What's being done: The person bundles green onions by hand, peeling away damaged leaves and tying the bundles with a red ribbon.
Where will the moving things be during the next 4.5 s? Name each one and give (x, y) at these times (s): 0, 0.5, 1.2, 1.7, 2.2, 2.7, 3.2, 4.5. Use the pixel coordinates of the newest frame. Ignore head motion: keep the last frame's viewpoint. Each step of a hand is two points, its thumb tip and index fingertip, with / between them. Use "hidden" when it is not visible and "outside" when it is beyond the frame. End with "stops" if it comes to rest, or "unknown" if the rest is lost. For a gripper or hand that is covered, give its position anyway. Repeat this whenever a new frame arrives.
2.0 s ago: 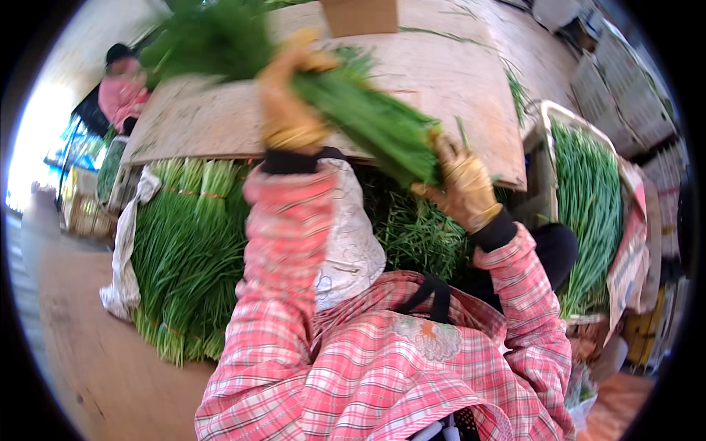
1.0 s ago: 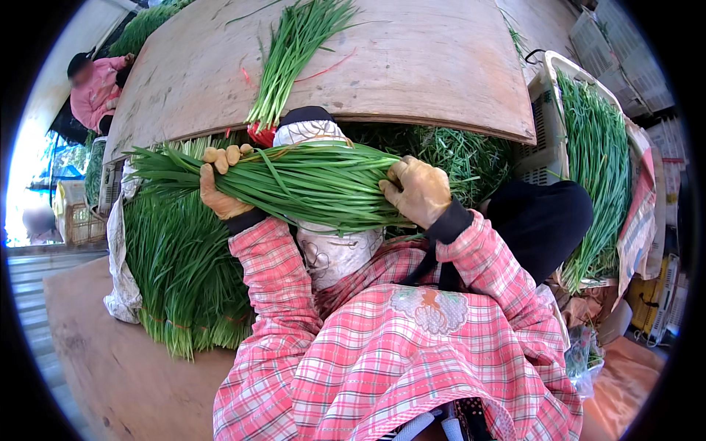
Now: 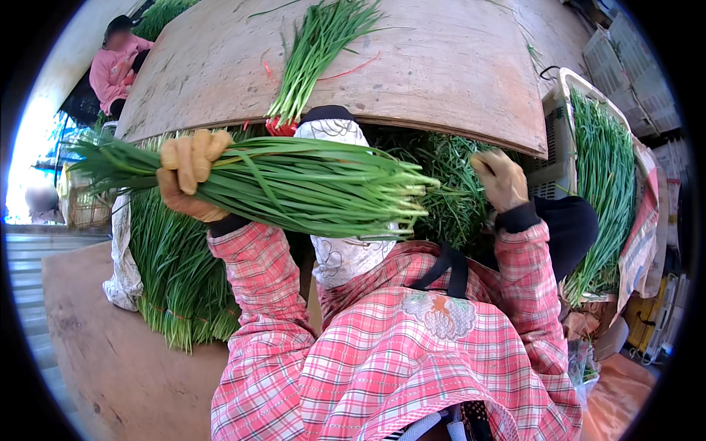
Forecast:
bunch of green onions: (276, 182) (294, 202) (290, 198) (288, 196) (295, 199) (307, 203) (318, 208) (306, 201)
left hand: (162, 170)/(175, 181) (192, 188)/(198, 195) (219, 181)/(215, 180) (216, 185)/(216, 180) (216, 191)/(211, 186) (205, 191)/(206, 189) (220, 181)/(217, 170) (218, 169)/(217, 152)
right hand: (475, 163)/(476, 158) (481, 147)/(466, 152) (369, 155)/(365, 156) (360, 136)/(354, 141) (518, 138)/(515, 137) (441, 192)/(437, 161) (485, 187)/(474, 192) (380, 199)/(378, 190)

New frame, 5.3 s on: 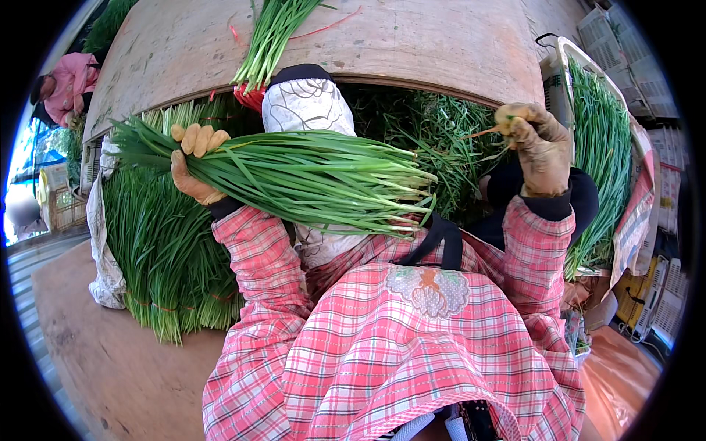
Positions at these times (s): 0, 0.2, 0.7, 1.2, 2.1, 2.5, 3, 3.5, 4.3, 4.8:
bunch of green onions: (281, 176) (291, 173) (287, 175) (286, 176) (282, 177) (276, 176) (279, 178) (260, 178) (278, 180) (286, 182)
left hand: (179, 157)/(177, 138) (180, 159)/(177, 130) (182, 165)/(177, 139) (190, 158)/(186, 140) (176, 166)/(169, 135) (175, 167)/(170, 132) (169, 173)/(160, 152) (168, 170)/(160, 132) (165, 178)/(156, 148) (185, 143)/(192, 116)
right hand: (514, 120)/(507, 112) (482, 160)/(476, 147) (391, 167)/(388, 161) (454, 152)/(461, 157) (376, 187)/(373, 160) (385, 150)/(389, 148) (483, 149)/(485, 139) (315, 172)/(311, 155) (426, 160)/(429, 154) (393, 209)/(393, 189)

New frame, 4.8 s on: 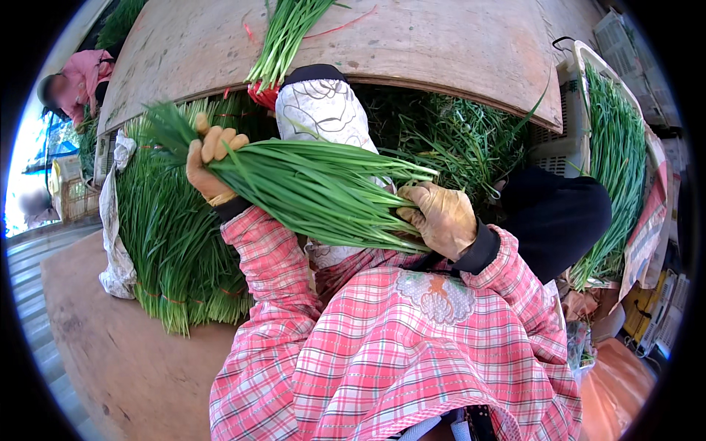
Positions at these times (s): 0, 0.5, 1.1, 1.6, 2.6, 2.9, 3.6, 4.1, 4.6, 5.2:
bunch of green onions: (296, 185) (286, 178) (298, 177) (303, 170) (308, 169) (304, 169) (307, 172) (313, 175) (310, 171) (302, 164)
left hand: (195, 145)/(201, 118) (161, 171)/(163, 168) (182, 171)/(181, 164) (194, 164)/(193, 158) (189, 166)/(190, 153) (190, 164)/(192, 146) (187, 164)/(187, 147) (184, 165)/(186, 161) (188, 163)/(190, 158) (185, 169)/(188, 147)
right hand: (403, 214)/(403, 194) (481, 165)/(478, 158) (453, 139)/(444, 148) (425, 147)/(395, 144) (461, 151)/(460, 135) (470, 138)/(464, 132) (406, 227)/(399, 215) (405, 181)/(414, 185) (522, 155)/(521, 145) (484, 168)/(488, 147)

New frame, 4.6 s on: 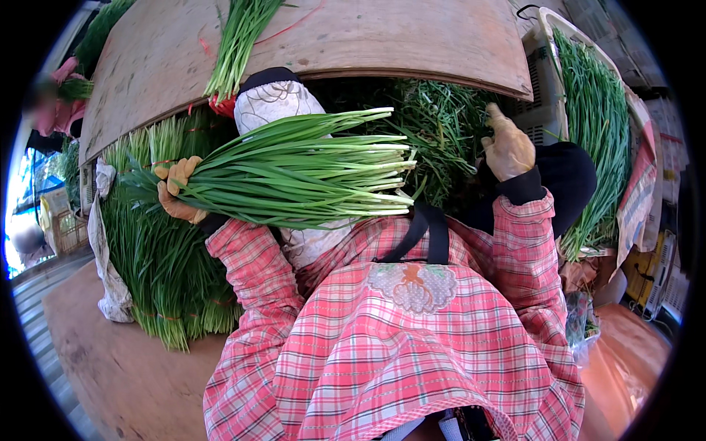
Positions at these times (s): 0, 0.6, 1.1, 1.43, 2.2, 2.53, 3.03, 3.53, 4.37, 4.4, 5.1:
left hand: (160, 184)/(160, 179) (159, 189)/(159, 168) (165, 180)/(164, 171) (167, 184)/(162, 164) (161, 183)/(160, 171) (166, 183)/(165, 172) (166, 185)/(162, 173) (165, 181)/(160, 169) (165, 178)/(163, 169) stops
right hand: (490, 128)/(489, 118) (449, 147)/(451, 125) (447, 150)/(442, 147) (401, 165)/(408, 136) (388, 181)/(390, 176) (378, 183)/(384, 159) (397, 171)/(390, 159) (375, 162)/(364, 152) (379, 139)/(381, 135) (388, 130)/(389, 126) (373, 184)/(370, 166)

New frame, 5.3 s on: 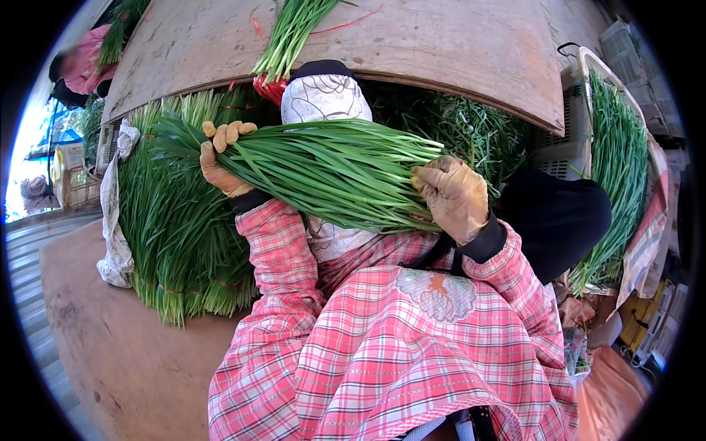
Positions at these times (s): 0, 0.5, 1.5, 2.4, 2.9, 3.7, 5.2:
bunch of green onions: (311, 171) (304, 166) (317, 172) (322, 171) (308, 177) (288, 186) (304, 156)
left hand: (205, 148)/(206, 130) (191, 158)/(194, 164) (204, 148)/(203, 141) (202, 149)/(202, 149) (195, 157)/(197, 170) (193, 161)/(200, 175) (214, 128)/(221, 112)
right hand: (422, 181)/(422, 172) (526, 169)/(532, 171) (427, 186)/(432, 176) (426, 187)/(427, 175) (424, 145)/(419, 137) (432, 183)/(430, 186) (421, 202)/(425, 160)

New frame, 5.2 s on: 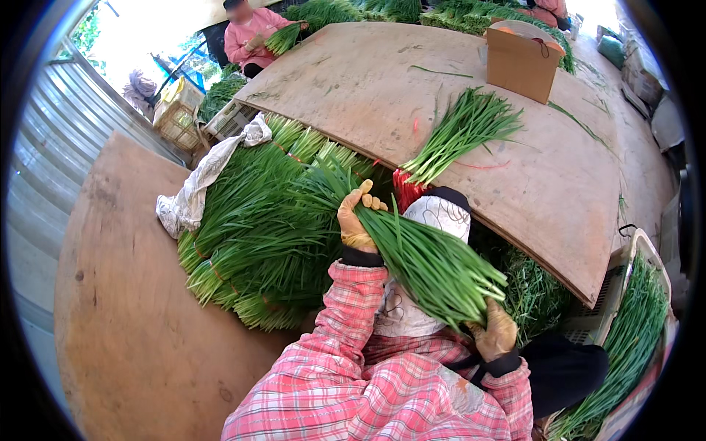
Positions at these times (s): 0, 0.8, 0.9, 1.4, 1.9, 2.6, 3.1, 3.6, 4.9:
bunch of green onions: (410, 251) (413, 251) (412, 252) (422, 260) (416, 262) (411, 250) (430, 242) (443, 245) (433, 235)
left hand: (357, 190)/(367, 181) (374, 188)/(385, 180) (372, 189)/(384, 180) (386, 188)/(394, 182) (356, 187)/(367, 179) (341, 193)/(353, 190) (345, 190)/(357, 186) (357, 179)/(366, 170) (346, 200)/(358, 195)
right hand: (469, 324)/(488, 295) (472, 327)/(485, 300) (489, 315)/(495, 300) (505, 311)/(511, 298) (558, 320)/(555, 312) (540, 320)/(540, 322) (482, 305)/(492, 292) (517, 288)/(513, 290) (487, 291)/(493, 281)

